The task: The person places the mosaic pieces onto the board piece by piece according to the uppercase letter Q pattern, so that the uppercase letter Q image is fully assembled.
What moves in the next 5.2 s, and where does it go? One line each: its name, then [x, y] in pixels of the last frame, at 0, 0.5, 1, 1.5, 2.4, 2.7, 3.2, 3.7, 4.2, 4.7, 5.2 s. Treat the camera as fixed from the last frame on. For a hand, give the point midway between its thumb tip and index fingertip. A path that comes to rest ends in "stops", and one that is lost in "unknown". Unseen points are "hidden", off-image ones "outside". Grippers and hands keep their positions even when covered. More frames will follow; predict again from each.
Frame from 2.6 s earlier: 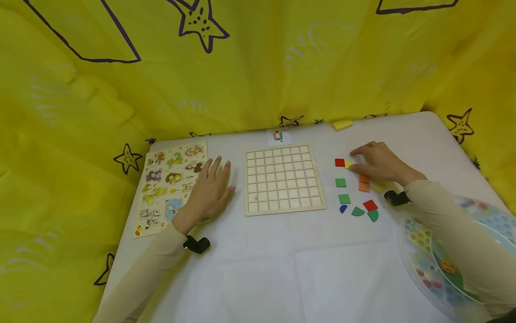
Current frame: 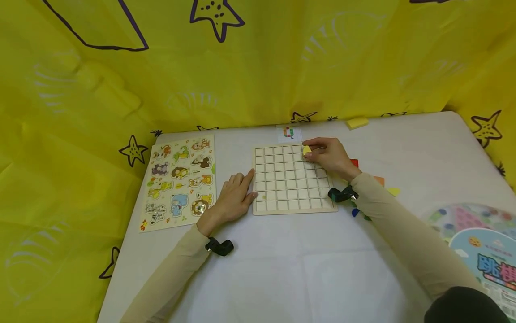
yellow quarter-circle tile: [306, 150] [282, 154] [278, 157] stops
red square tile: [355, 162] [355, 162] [355, 162] [355, 162] [355, 162] [355, 162] [353, 163] [348, 152] [324, 148] [303, 150] [291, 154]
right hand: [308, 150] [285, 155] [282, 157] [283, 159] [334, 152] [353, 158] [356, 163] [350, 152] [330, 149] [308, 152] [296, 155]

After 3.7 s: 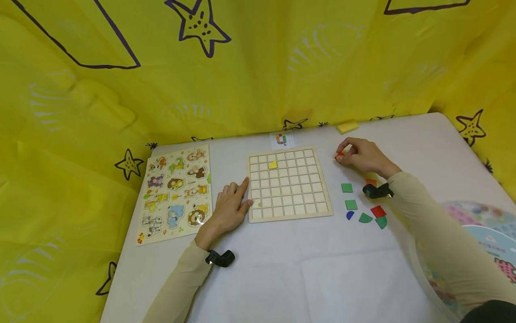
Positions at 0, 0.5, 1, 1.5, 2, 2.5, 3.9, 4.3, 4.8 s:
red square tile: [339, 156] [316, 153] [295, 156] [284, 160] stops
right hand: [341, 156] [322, 154] [301, 158] [290, 162] [288, 164] [287, 164] [347, 172] [375, 180] [391, 191]

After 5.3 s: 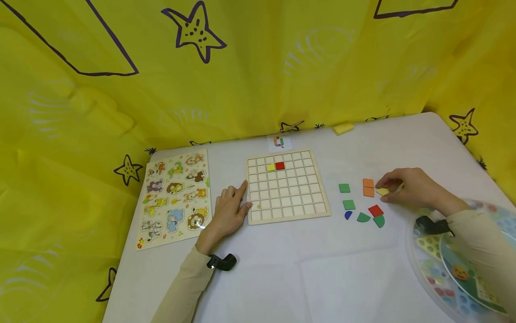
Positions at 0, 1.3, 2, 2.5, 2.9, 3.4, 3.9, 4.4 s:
yellow quarter-circle tile: [382, 191] [388, 180] [352, 164] [323, 157] [304, 159] [291, 162] [290, 164] [288, 165]
right hand: [384, 195] [388, 182] [355, 167] [325, 160] [307, 161] [294, 163] stops

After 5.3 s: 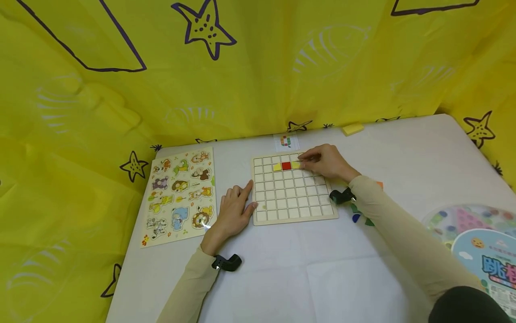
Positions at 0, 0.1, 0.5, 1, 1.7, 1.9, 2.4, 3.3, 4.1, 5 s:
green square tile: [352, 190] [352, 190] [352, 190] [352, 190] [349, 186] [347, 177] [328, 173] [306, 174] [298, 174] [298, 173]
right hand: [304, 162] [309, 162] [337, 168] [356, 189] [355, 186] [350, 177] [333, 174] [312, 175] [304, 175] [306, 173]

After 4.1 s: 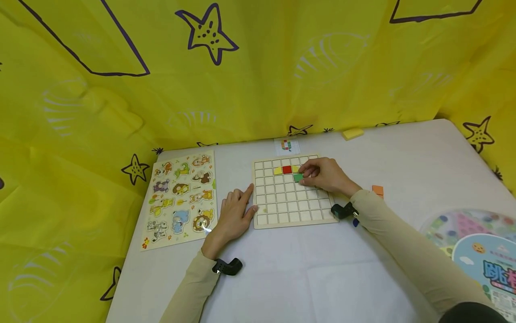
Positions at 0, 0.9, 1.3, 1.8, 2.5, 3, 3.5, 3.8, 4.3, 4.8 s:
green square tile: [357, 211] [357, 211] [357, 211] [357, 211] [354, 208] [337, 187] [313, 181] [303, 183] [300, 185] [299, 185]
right hand: [304, 178] [307, 177] [332, 184] [360, 210] [358, 208] [340, 188] [318, 182] [309, 185] stops

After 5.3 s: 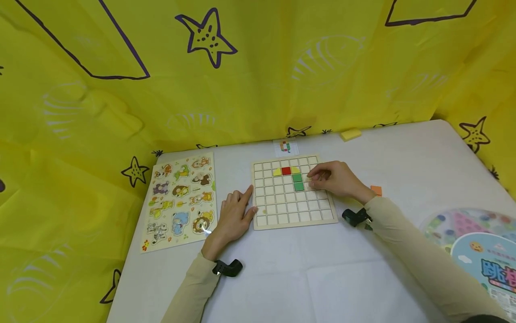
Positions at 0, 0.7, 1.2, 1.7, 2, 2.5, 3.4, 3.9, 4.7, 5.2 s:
orange square tile: [377, 189] [376, 190] [376, 190] [374, 189] [364, 180] [339, 176] [299, 178] [284, 178] [279, 179] [278, 180]
right hand: [314, 182] [358, 183] [375, 189] [376, 190] [368, 180] [342, 176] [304, 179] [289, 179] [283, 180] [284, 180]

